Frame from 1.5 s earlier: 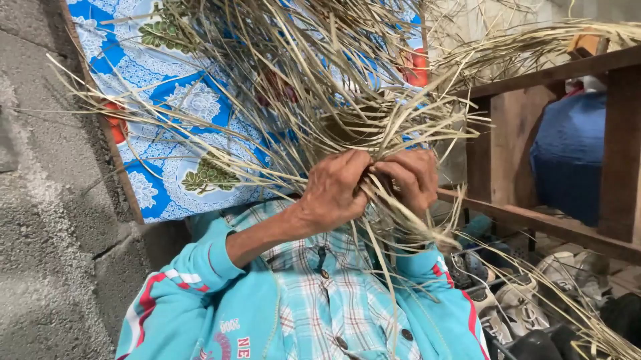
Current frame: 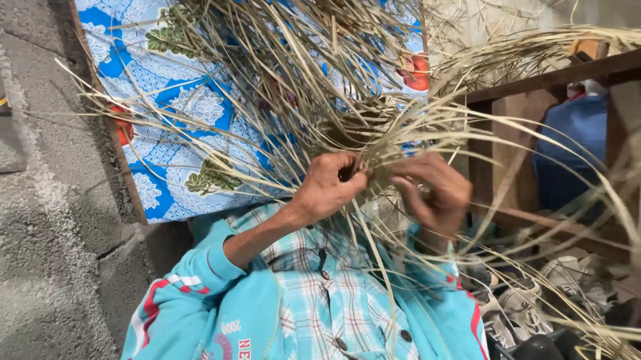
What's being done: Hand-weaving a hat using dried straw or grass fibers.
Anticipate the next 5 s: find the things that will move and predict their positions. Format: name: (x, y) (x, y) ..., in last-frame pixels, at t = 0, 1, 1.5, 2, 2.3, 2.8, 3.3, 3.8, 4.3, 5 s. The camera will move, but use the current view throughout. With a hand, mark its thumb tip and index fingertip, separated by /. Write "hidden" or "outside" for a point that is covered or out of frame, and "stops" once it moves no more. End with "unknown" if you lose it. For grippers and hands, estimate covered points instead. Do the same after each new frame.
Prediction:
left hand: (367, 175)/(356, 187) (369, 169)/(370, 160) (372, 163)/(374, 163) (371, 159)/(372, 164) (375, 159)/(371, 168) (358, 162)/(366, 163) (279, 118)/(221, 79) (346, 170)/(346, 176) (344, 177)/(351, 181) (358, 175)/(358, 181)
right hand: (397, 182)/(398, 174) (371, 168)/(376, 161) (372, 166)/(379, 154) (378, 167)/(380, 167) (498, 288)/(501, 285) (350, 207)/(367, 170) (345, 197)/(357, 170) (366, 187)/(374, 166) (351, 181)/(352, 172) (367, 187)/(362, 181)

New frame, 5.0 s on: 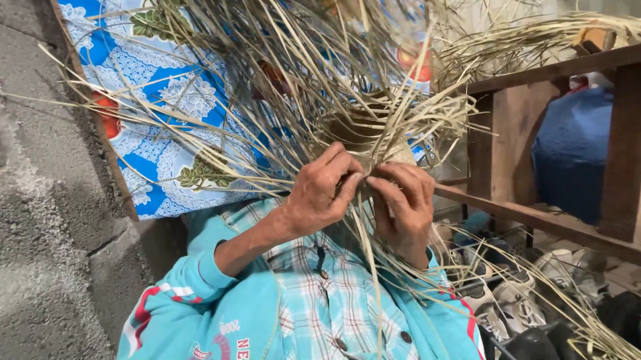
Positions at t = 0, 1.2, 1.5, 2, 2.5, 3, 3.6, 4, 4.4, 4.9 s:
left hand: (360, 171)/(360, 177) (364, 180)/(365, 184) (365, 173)/(363, 184) (370, 173)/(364, 183) (370, 177)/(363, 187) (368, 180)/(367, 181) (370, 172)/(373, 172) (368, 175)/(371, 179) (370, 163)/(372, 173) (373, 175)/(372, 177)
right hand: (369, 183)/(365, 177) (369, 176)/(378, 170) (373, 191)/(375, 191) (386, 193)/(389, 179) (369, 186)/(373, 187) (368, 173)/(378, 169) (378, 175)/(377, 174) (378, 172)/(382, 162) (388, 178)/(385, 172) (380, 167)/(382, 171)

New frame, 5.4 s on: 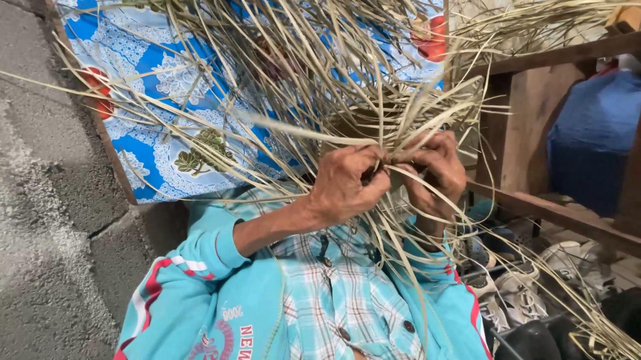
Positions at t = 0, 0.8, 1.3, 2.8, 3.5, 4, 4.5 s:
partly woven straw hat: (373, 152) (366, 158) (370, 161) (366, 166) (366, 158) stops
left hand: (381, 169)/(374, 185) (367, 149)/(367, 158) (369, 169)/(360, 174) (371, 169)/(365, 180) (370, 171)/(359, 181) (342, 147)/(346, 156) (349, 159)/(343, 169)
right hand: (393, 164)/(398, 156) (371, 168)/(377, 169) (483, 235)/(476, 190) (389, 193)/(394, 189) (625, 273)/(593, 265) (374, 185)/(374, 162) (369, 184)/(370, 162)

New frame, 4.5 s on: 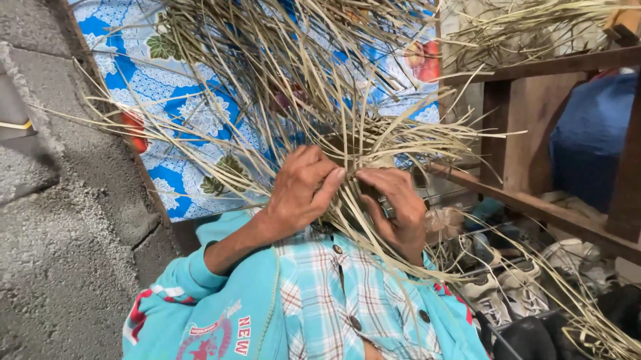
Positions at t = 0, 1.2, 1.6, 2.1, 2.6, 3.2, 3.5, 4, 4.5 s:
partly woven straw hat: (353, 170) (350, 174) (351, 170) (352, 172) (351, 173) (350, 172) (349, 172) (349, 171) (338, 175)
left hand: (340, 171)/(335, 180) (342, 188)/(337, 193) (347, 179)/(347, 172) (357, 171)/(355, 167) (360, 166)/(357, 170) (364, 170)/(358, 173) (363, 173)/(357, 175) (361, 175)/(354, 178) (312, 190)/(292, 203)
right hand: (360, 196)/(360, 174) (357, 186)/(357, 174) (364, 171)/(361, 168) (370, 169)/(369, 169) (367, 169)/(368, 167) (368, 165)/(370, 168) (369, 163)/(370, 165) (372, 159)/(373, 160) (351, 191)/(344, 185)

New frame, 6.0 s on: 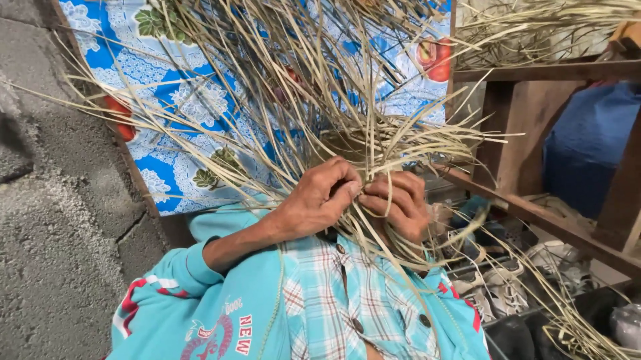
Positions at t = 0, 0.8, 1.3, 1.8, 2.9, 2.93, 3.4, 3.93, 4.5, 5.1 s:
partly woven straw hat: (363, 172) (365, 174) (364, 172) (365, 171) (376, 174) (375, 175) (376, 171) (364, 173) stops
left hand: (352, 182)/(357, 189) (362, 186)/(359, 198) (368, 189)/(360, 193) (369, 184)/(369, 194) (372, 182)/(375, 193) (372, 182)/(376, 191) (374, 185)/(376, 198) (371, 182)/(369, 189) (381, 161)/(374, 175) (382, 169)/(377, 178)
right hand: (357, 203)/(358, 200) (368, 192)/(368, 192) (373, 204)/(373, 192) (379, 184)/(385, 180) (390, 196)/(384, 186) (391, 196)/(384, 183) (387, 192)/(389, 188) (492, 277)/(482, 270) (369, 277)/(352, 260) (499, 252)/(461, 269)

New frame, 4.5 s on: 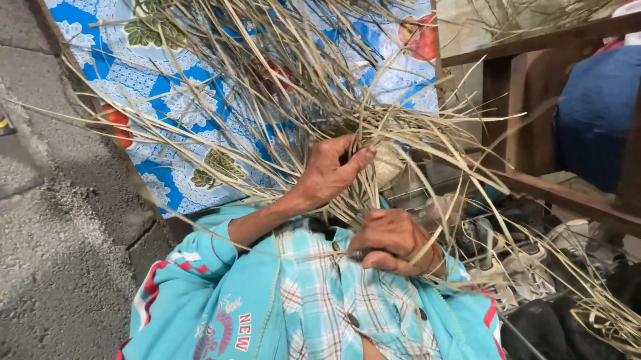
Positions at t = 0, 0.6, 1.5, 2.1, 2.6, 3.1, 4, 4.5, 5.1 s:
left hand: (370, 151)/(365, 165) (372, 158)/(368, 168) (375, 163)/(363, 179) (367, 168)/(355, 187) (379, 165)/(365, 186) (373, 174)/(360, 186) (182, 114)/(179, 109) (331, 164)/(340, 118) (368, 165)/(362, 173)
right hand: (363, 266)/(347, 251) (494, 232)/(460, 253) (379, 157)/(376, 153) (379, 181)/(384, 180) (498, 207)/(495, 202) (367, 259)/(363, 251) (362, 197)/(381, 155) (391, 191)/(404, 167) (389, 202)/(396, 191)

